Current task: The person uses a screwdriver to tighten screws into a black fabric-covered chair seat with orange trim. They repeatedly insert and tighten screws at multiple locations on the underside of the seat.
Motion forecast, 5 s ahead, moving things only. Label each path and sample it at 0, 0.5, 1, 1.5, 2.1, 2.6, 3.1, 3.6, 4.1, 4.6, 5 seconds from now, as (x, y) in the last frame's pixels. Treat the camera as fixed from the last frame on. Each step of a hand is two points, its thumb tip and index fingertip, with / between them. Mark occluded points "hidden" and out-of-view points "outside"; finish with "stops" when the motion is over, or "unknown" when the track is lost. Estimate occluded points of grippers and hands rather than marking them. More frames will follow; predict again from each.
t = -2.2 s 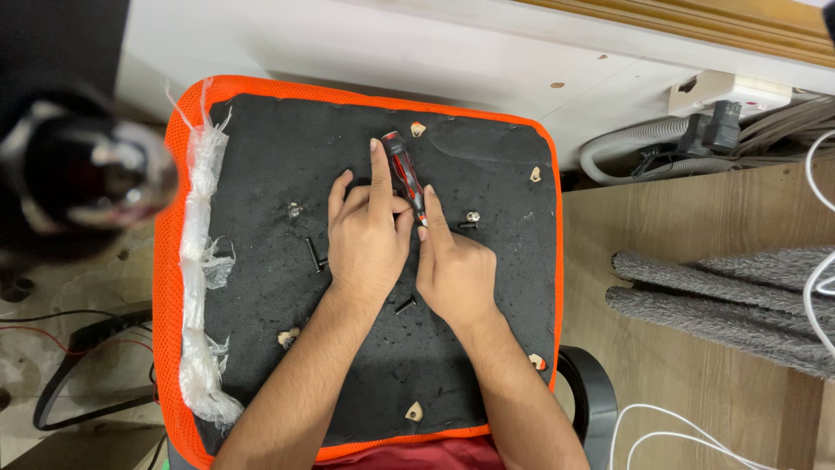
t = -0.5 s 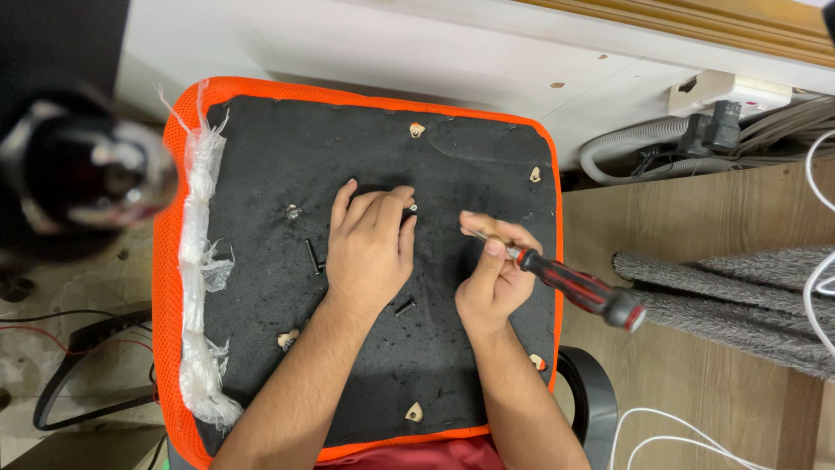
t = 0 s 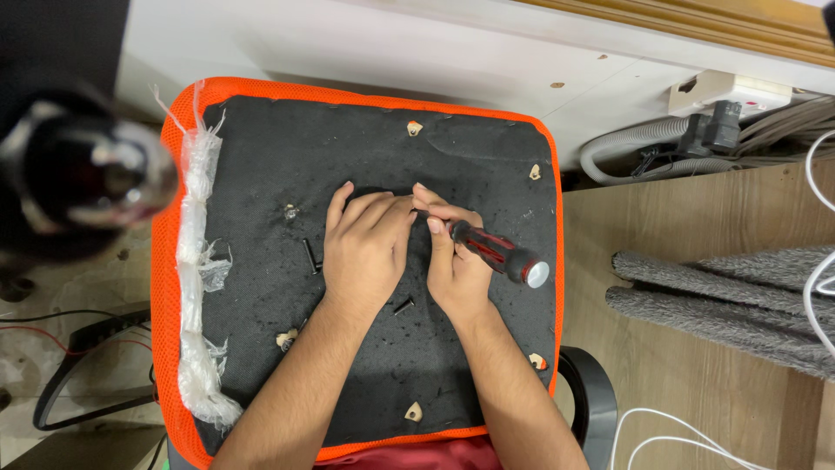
red and black screwdriver: (485, 247) (470, 238) (465, 196) (457, 198) (455, 205) (449, 212) (462, 215) (471, 206) (464, 209) (468, 200) (457, 220)
right hand: (434, 219)/(431, 210) (421, 215)/(420, 204) (422, 204)/(424, 183) (421, 203)/(431, 190) (417, 202)/(450, 178) (413, 212)/(427, 190) (421, 211)/(419, 194) (429, 207)/(435, 193) (422, 208)/(414, 200) (416, 200)/(420, 192) (412, 207)/(420, 203)

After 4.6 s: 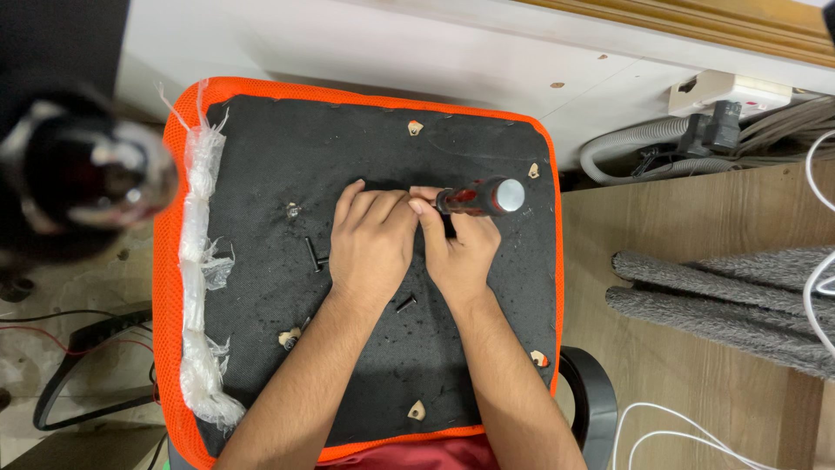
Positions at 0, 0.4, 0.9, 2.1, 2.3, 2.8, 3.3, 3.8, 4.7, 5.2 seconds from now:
red and black screwdriver: (470, 200) (458, 219) (460, 225) (449, 210) (450, 217) (480, 205) (453, 210) (443, 199) (447, 221) (450, 231)
left hand: (416, 204)/(413, 199) (414, 209)/(410, 200) (413, 211)/(408, 205) (407, 209)/(403, 199) (406, 209)/(403, 198) (414, 207)/(409, 190) (398, 206)/(393, 195) stops
right hand: (418, 199)/(421, 192) (414, 207)/(422, 203) (413, 212)/(420, 202) (406, 203)/(416, 199) (405, 205)/(414, 199) (422, 195)/(426, 191) (406, 199)/(412, 195) (399, 196)/(407, 191) (404, 204)/(420, 197) (405, 208)/(414, 203)

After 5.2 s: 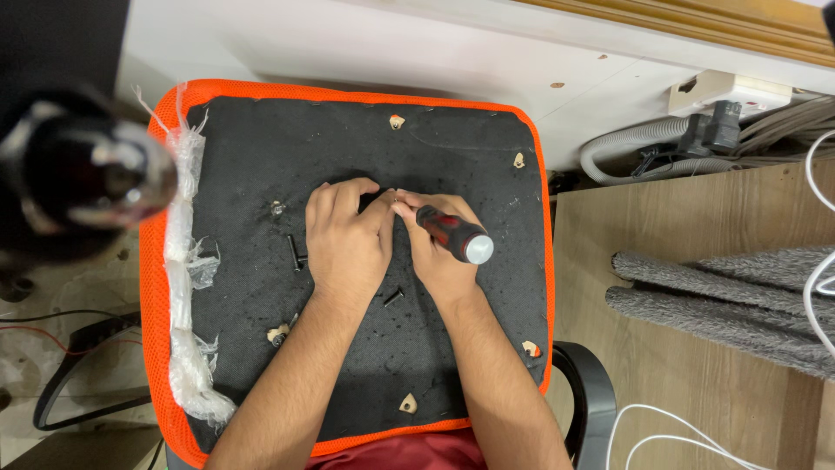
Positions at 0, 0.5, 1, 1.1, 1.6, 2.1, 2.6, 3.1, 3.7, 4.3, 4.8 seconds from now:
red and black screwdriver: (445, 230) (438, 232) (451, 229) (453, 222) (454, 203) (441, 210) (435, 197) (446, 219) (447, 214) (437, 214) (438, 211)
right hand: (399, 207)/(409, 201) (393, 210)/(402, 199) (399, 206)/(401, 197) (396, 203)/(404, 198) (395, 198)/(400, 194) (398, 202)/(399, 201) (394, 198)/(398, 195) (399, 202)/(400, 193) (399, 203)/(399, 180) (397, 204)/(392, 189) (398, 202)/(400, 196)

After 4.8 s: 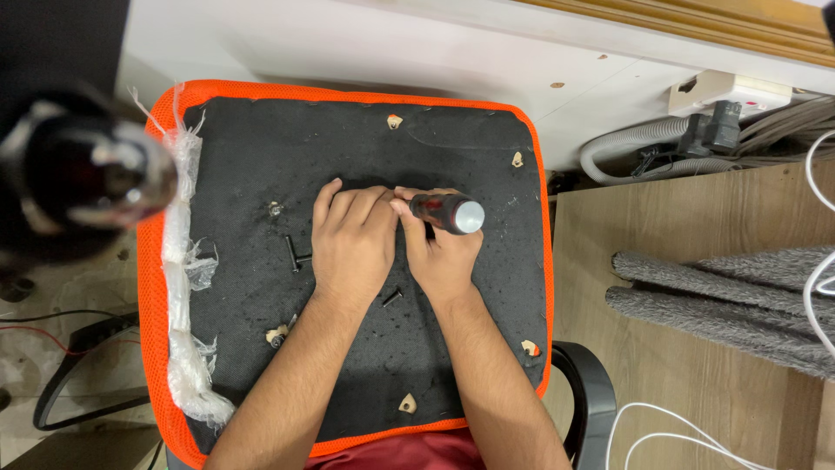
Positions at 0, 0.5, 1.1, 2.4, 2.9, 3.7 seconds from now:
left hand: (394, 202)/(390, 197) (395, 205)/(395, 195) (393, 204)/(393, 195) (390, 200)/(389, 188) (396, 201)/(391, 180) (393, 203)/(389, 177)

